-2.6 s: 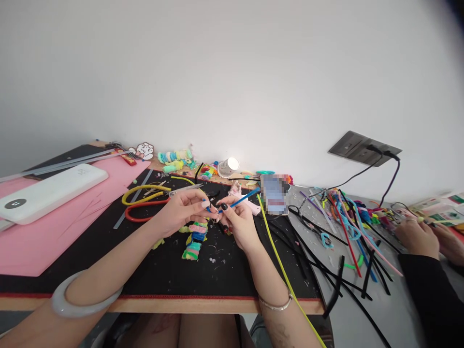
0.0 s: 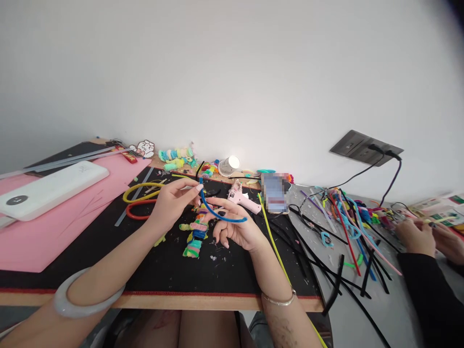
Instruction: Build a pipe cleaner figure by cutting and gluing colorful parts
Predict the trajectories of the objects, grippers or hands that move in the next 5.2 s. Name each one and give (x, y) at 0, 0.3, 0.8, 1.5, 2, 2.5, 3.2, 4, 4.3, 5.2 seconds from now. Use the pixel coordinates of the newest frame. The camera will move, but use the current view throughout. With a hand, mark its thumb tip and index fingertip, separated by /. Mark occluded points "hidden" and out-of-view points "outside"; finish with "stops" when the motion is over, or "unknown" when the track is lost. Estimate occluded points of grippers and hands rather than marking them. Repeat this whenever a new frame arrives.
blue pipe cleaner: (216, 215) (223, 204) (234, 200) (235, 202) (238, 199) (237, 197) stops
left hand: (201, 188)/(201, 189) (206, 193)/(202, 193) (206, 190)/(206, 184) (210, 198)/(209, 203) (211, 206)/(203, 210) (212, 207)/(206, 212) (214, 209)/(199, 218) (214, 207)/(209, 212) (215, 222)/(204, 228) (216, 213)/(210, 219)
right hand: (223, 215)/(209, 203) (226, 204)/(217, 202) (235, 197)/(230, 197) (226, 201)/(221, 202) (227, 203)/(224, 209) (225, 205)/(222, 208) (223, 206)/(222, 214) (227, 200)/(223, 209) stops

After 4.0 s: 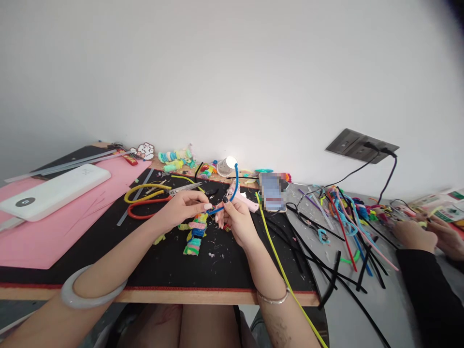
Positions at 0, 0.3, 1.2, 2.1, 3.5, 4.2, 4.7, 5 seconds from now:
blue pipe cleaner: (233, 196) (229, 196) (231, 196) (239, 193) (238, 203) (243, 198) (239, 188) (231, 185)
left hand: (211, 205)/(207, 210) (212, 220)/(202, 226) (213, 211)/(207, 218) (209, 204)/(210, 203) (209, 202)/(212, 202) (210, 205)/(210, 204) (211, 210)/(212, 211) (211, 213)/(213, 215)
right hand: (224, 199)/(221, 207) (220, 203)/(217, 212) (222, 201)/(219, 210) (223, 199)/(220, 203) (221, 200)/(221, 213) (222, 201)/(223, 215) (222, 201)/(223, 216) (221, 202)/(222, 219)

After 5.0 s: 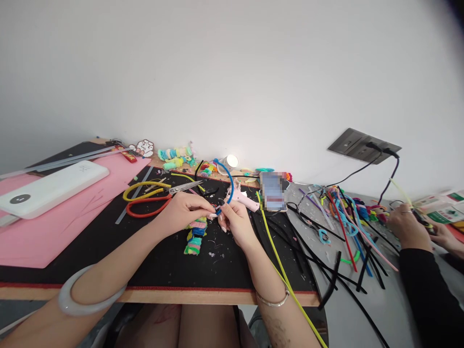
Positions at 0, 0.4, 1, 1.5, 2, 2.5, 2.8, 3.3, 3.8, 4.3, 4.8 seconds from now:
blue pipe cleaner: (232, 184) (236, 184) (241, 185) (222, 179) (184, 163) (164, 158) (156, 157) (132, 133) (193, 139) (222, 150) (199, 138)
scissors with red and yellow handles: (159, 195) (159, 195) (159, 195) (159, 195) (159, 195) (159, 195) (160, 195) (169, 171) (200, 172) (231, 197) (232, 194)
left hand: (212, 212)/(214, 215) (211, 210)/(214, 211) (211, 203)/(212, 206) (213, 208)/(213, 216) (171, 177)/(173, 181) (153, 174)/(153, 178) (149, 174)/(149, 178) (148, 160)/(146, 164) (186, 168)/(182, 172) (213, 183)/(212, 189) (195, 172)/(197, 178)
right hand: (222, 201)/(223, 219) (224, 200)/(223, 216) (225, 199)/(223, 215) (222, 200)/(223, 217) (235, 193)/(226, 205) (236, 192)/(228, 205) (237, 193)/(228, 206) (234, 193)/(228, 204) (227, 197)/(224, 192) (217, 218)/(211, 213) (224, 204)/(231, 204)

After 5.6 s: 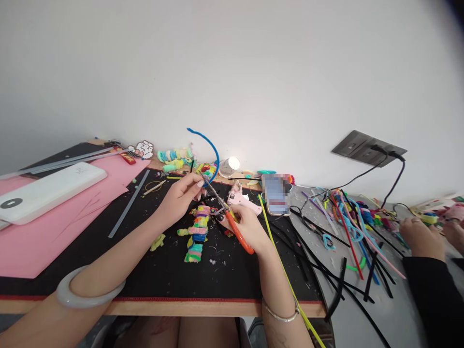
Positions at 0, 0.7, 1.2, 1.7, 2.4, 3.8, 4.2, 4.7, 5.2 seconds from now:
blue pipe cleaner: (213, 147) (212, 156) (219, 154) (219, 155) (218, 156) (222, 172) (215, 199) stops
scissors with red and yellow handles: (226, 210) (228, 214) (229, 213) (228, 213) (228, 213) (229, 213) (229, 210) (225, 202) (230, 198)
small blue pipe cleaner piece: hidden hidden hidden hidden hidden (205, 189) (204, 187) (198, 178) (197, 177)
left hand: (203, 183)/(202, 191) (206, 188)/(201, 198) (205, 191)/(203, 188) (201, 190)/(204, 187) (201, 189)/(206, 188) (200, 190)/(200, 195) (204, 191)/(201, 194) (196, 181)/(196, 180) (196, 180)/(195, 180)
right hand: (219, 220)/(230, 225) (220, 222)/(233, 228) (220, 218)/(232, 227) (219, 219)/(232, 228) (220, 218)/(234, 228) (219, 218)/(235, 229) (221, 214)/(234, 227) (225, 212)/(226, 215) (228, 207)/(230, 208)

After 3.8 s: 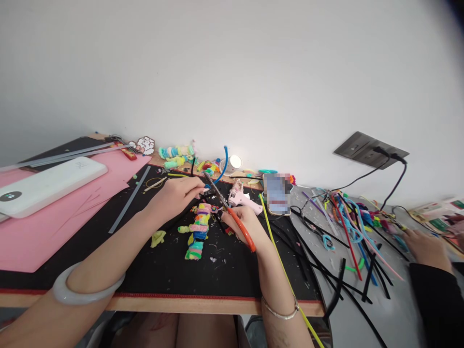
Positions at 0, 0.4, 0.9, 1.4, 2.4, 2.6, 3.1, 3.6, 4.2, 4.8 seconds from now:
blue pipe cleaner: (224, 170) (225, 196) stops
scissors with red and yellow handles: (231, 211) (231, 208) (227, 200) (231, 196) (212, 192) (197, 182) (170, 181) (170, 192) (162, 190) (162, 190)
red lighter: (230, 231) (230, 231) (230, 231) (230, 231) (230, 231) (230, 231) (230, 231) (238, 226) (243, 214) (240, 211)
small blue pipe cleaner piece: (207, 187) (205, 184) (200, 175) (199, 174) (205, 186) (192, 171) (179, 168) (173, 178) (199, 175) (219, 202)
left hand: (202, 188)/(201, 192) (205, 188)/(203, 191) (198, 178)/(198, 178) (198, 177)/(197, 178) (204, 188)/(202, 187) (193, 174)/(190, 173) (182, 171)/(178, 172) (172, 177)/(171, 180) (197, 178)/(196, 176) (214, 200)/(217, 204)
right hand: (221, 216)/(236, 228) (222, 212)/(235, 225) (226, 210)/(227, 214) (229, 205)/(231, 207) (231, 203)/(221, 203) (246, 195)/(240, 200) (238, 220)/(232, 219) (242, 232)/(235, 225) (243, 218)/(244, 221) (225, 205)/(222, 210)

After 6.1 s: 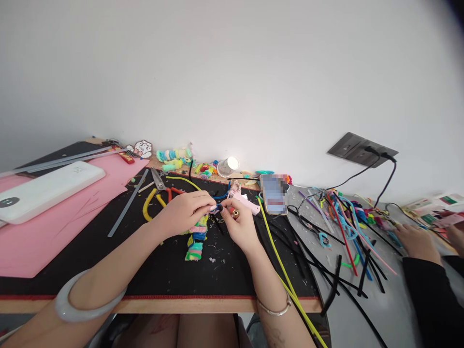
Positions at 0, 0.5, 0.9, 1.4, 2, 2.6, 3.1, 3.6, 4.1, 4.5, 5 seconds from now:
red lighter: (234, 213) (234, 212) (233, 203) (231, 209) (229, 210) (227, 212) (225, 213) stops
left hand: (211, 205)/(215, 211) (212, 207)/(213, 213) (211, 200)/(208, 207) (214, 199)/(208, 209) (217, 203)/(214, 210) (220, 203)/(215, 212) (219, 203)/(215, 209) (219, 206)/(216, 213) (218, 202)/(215, 207) stops
right hand: (223, 209)/(220, 210) (221, 210)/(218, 212) (228, 208)/(225, 203) (235, 198)/(234, 215) (231, 203)/(229, 218) (228, 205)/(228, 220) stops

